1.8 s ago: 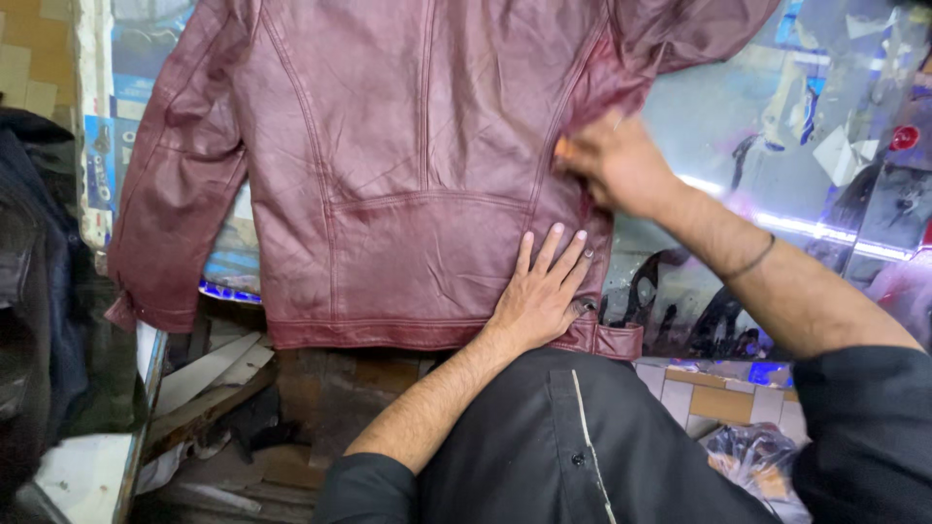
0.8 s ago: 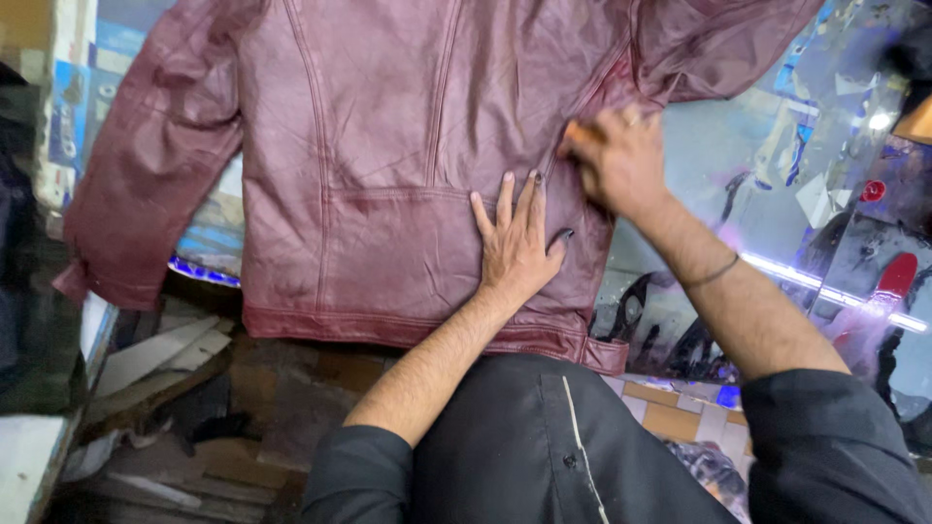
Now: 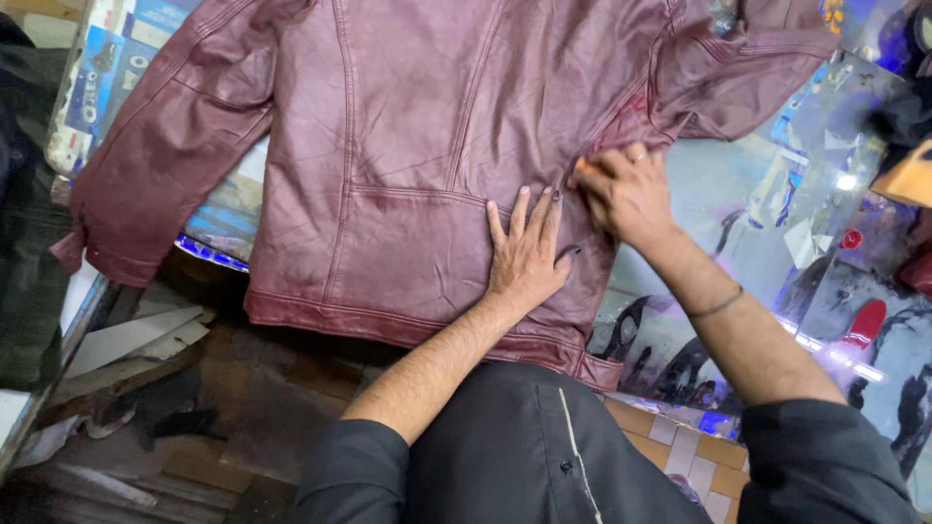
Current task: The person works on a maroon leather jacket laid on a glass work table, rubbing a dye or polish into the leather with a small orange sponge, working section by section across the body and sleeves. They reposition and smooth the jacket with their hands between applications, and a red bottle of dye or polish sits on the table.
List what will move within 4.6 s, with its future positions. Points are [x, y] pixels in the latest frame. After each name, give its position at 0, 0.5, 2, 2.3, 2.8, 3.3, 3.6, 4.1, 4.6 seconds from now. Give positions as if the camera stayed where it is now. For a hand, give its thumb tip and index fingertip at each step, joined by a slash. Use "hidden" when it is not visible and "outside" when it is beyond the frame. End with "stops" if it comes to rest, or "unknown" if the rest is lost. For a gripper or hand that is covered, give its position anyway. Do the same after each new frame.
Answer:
small orange dye-stained sponge: [582, 167] [621, 117] [603, 128] [587, 162] [565, 188] [547, 223] [546, 234] [556, 198] [564, 185]
left hand: [569, 257]/[554, 193] [570, 256]/[554, 195] [578, 242]/[554, 172] [574, 244]/[552, 173] [555, 264]/[530, 195] [554, 266]/[532, 194] [554, 276]/[531, 200] stops
right hand: [587, 182]/[580, 168] [609, 155]/[603, 142] [595, 155]/[592, 145] [586, 179]/[584, 162] [568, 215]/[562, 200] [568, 234]/[551, 216] [573, 249]/[549, 228] [560, 227]/[548, 207] [562, 206]/[559, 191]

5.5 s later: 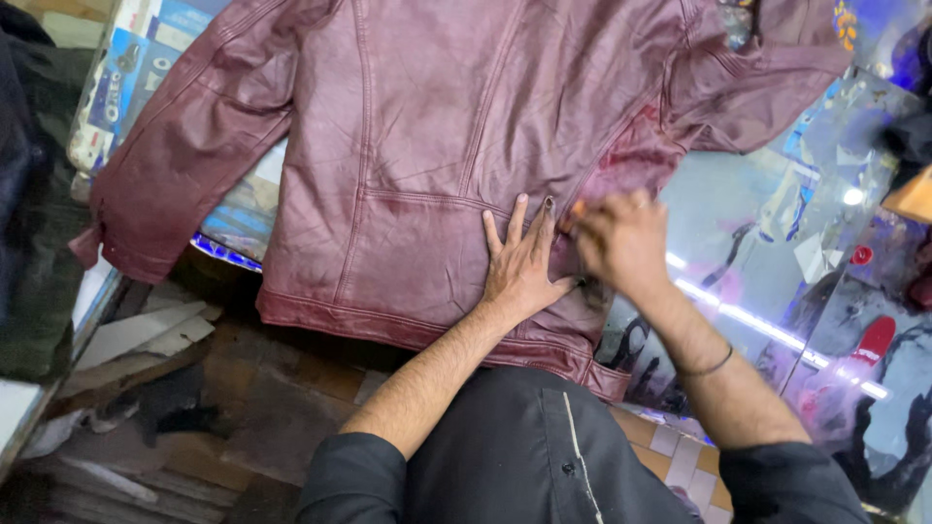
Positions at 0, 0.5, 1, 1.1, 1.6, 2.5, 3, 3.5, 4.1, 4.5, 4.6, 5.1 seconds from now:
small orange dye-stained sponge: [578, 211] [607, 148] [580, 205] [603, 163] [633, 116] [611, 129] [602, 145] [575, 192] [633, 168] [832, 340] [888, 394] [827, 415]
left hand: [569, 287]/[548, 201] [575, 285]/[548, 200] [573, 286]/[549, 201] [575, 285]/[549, 201] [575, 284]/[550, 202] [576, 284]/[555, 203] [575, 282]/[552, 204] [552, 294]/[531, 220] [554, 294]/[531, 225] [550, 299]/[534, 242] [561, 327]/[548, 267] [578, 367]/[571, 305]
right hand: [579, 226]/[577, 209] [598, 164]/[601, 156] [592, 225]/[577, 210] [607, 188]/[593, 176] [631, 140]/[624, 130] [642, 137]/[620, 128] [607, 187]/[583, 172] [588, 217]/[565, 201] [644, 197]/[624, 185] [823, 350]/[842, 340] [875, 402]/[900, 395] [822, 426]/[836, 415]

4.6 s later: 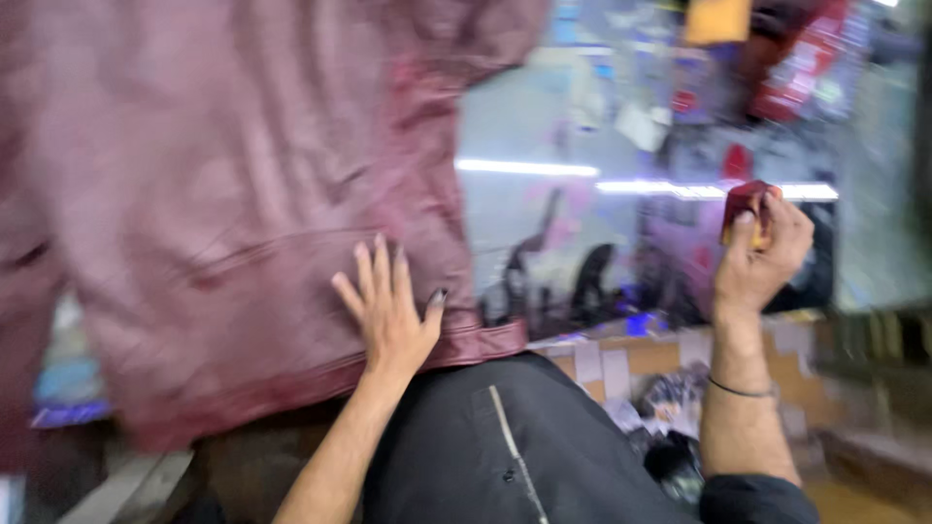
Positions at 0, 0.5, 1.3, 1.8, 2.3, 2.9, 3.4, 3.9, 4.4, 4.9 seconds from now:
small orange dye-stained sponge: [747, 210] [726, 250] [730, 206] [707, 257] [649, 238] [454, 194] [428, 232] [437, 233] [416, 192] [416, 152]
left hand: [441, 300]/[397, 252] [483, 325]/[445, 274] [483, 322]/[444, 272] [482, 322]/[447, 280] [488, 341]/[467, 300] [469, 364]/[464, 316] [470, 364]/[464, 316] [462, 367]/[462, 322] stops
right hand: [741, 222]/[756, 205] [726, 263]/[733, 246] [738, 220]/[743, 205] [719, 255]/[716, 245] [646, 248]/[649, 224] [471, 227]/[449, 218] [453, 235]/[432, 232] [467, 241]/[440, 232] [444, 228]/[418, 219] [435, 191]/[410, 178]

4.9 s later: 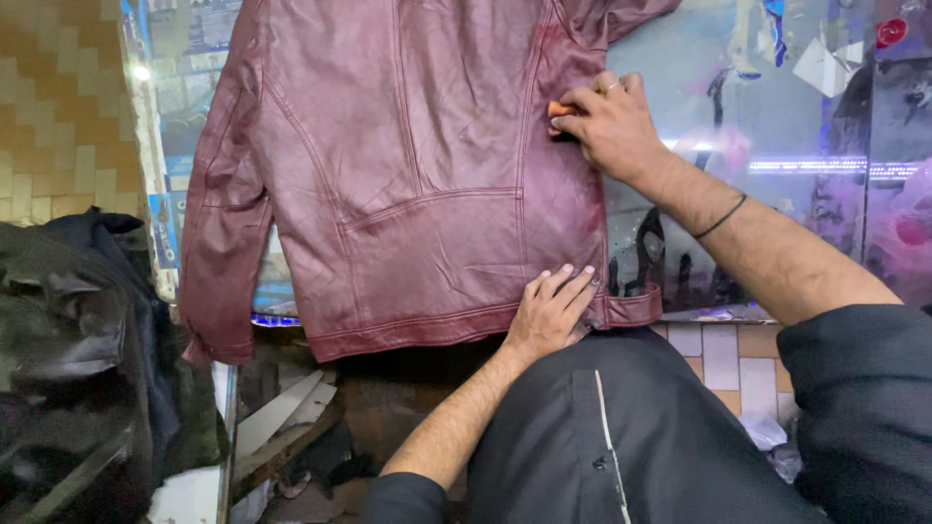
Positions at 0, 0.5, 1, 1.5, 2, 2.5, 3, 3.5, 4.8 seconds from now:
maroon leather jacket: [414, 134] [414, 134] [414, 134] [414, 134] [414, 134] [414, 134] [414, 134] [414, 134] [402, 105]
small orange dye-stained sponge: [559, 111] [592, 190] [570, 121] [585, 152] [534, 170] [567, 220] [574, 144] [603, 97] outside
left hand: [588, 326]/[593, 284] [588, 325]/[595, 283] [593, 321]/[596, 280] [594, 324]/[598, 280] [590, 325]/[597, 281] [588, 324]/[597, 280] [589, 321]/[594, 281] [583, 314]/[588, 282] [582, 10]/outside
right hand: [575, 150]/[551, 137] [616, 216]/[585, 201] [591, 127]/[574, 120] [591, 197]/[568, 192] [559, 187]/[530, 177] [602, 215]/[576, 208] [588, 190]/[566, 181] [611, 126]/[595, 120] outside

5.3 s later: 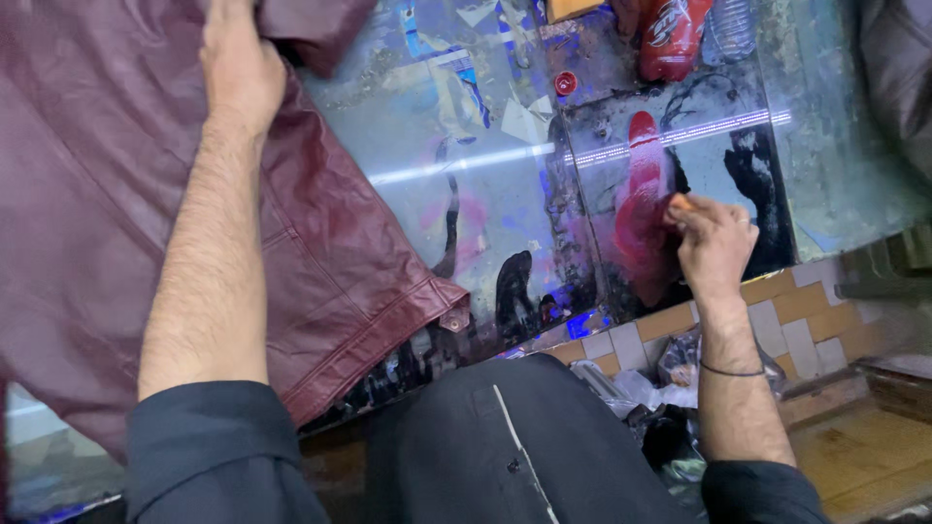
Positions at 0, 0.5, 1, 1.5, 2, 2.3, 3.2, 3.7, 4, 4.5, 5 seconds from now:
maroon leather jacket: [138, 182] [132, 221] [153, 252] [133, 241] [130, 246] [147, 235] [143, 178] [145, 176] [128, 183] [135, 203] [135, 203]
small orange dye-stained sponge: [677, 210] [651, 220] [636, 235] [406, 233] [407, 236] [403, 242] [401, 235] [399, 241] [395, 236] [405, 230] [407, 242]
left hand: [260, 50]/[252, 4] [421, 339]/[407, 293] [423, 343]/[423, 309] [431, 366]/[430, 322] [351, 371]/[347, 349] [141, 386]/[75, 400] outside outside [30, 245]/outside [121, 284]/[59, 258] [363, 291]/[329, 252]
right hand: [677, 228]/[665, 222] [651, 250]/[643, 239] [629, 254]/[637, 233] [424, 259]/[416, 236] [425, 234]/[417, 214] [421, 239]/[411, 219] [418, 238]/[414, 213] [419, 244]/[411, 217] [414, 236]/[404, 211] [433, 225]/[402, 206] [436, 233]/[413, 212]

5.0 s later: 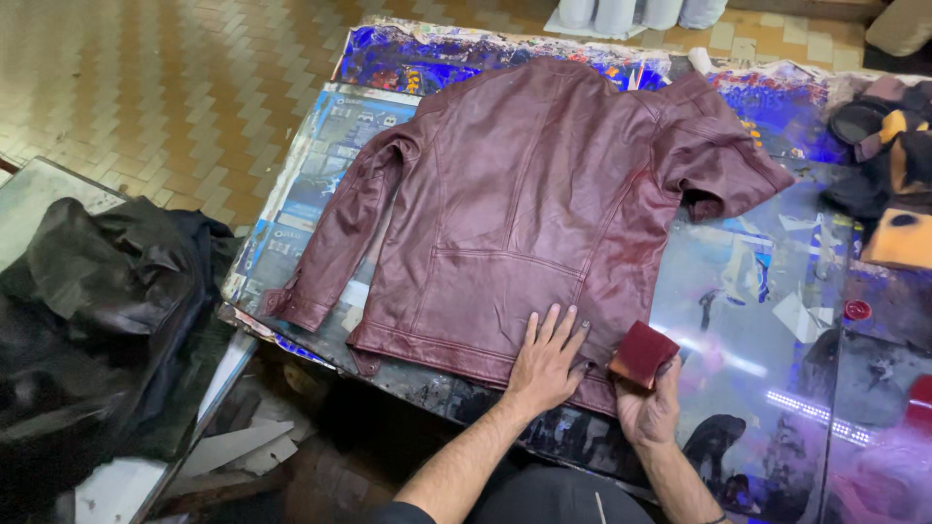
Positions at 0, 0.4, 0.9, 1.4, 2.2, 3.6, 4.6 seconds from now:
small orange dye-stained sponge: [642, 355] [640, 353] [631, 348] [698, 406] [625, 316] [653, 340] [582, 349]
left hand: [587, 367]/[585, 324] [587, 365]/[585, 322] [581, 366]/[588, 324] [595, 382]/[575, 330] [618, 386]/[583, 323] [620, 408]/[586, 336] [596, 406]/[550, 343]
right hand: [675, 363]/[660, 337] [668, 362]/[655, 337] [668, 359]/[644, 335] [716, 415]/[711, 386] [644, 322]/[624, 312] [663, 382]/[637, 364] [611, 375]/[591, 367]

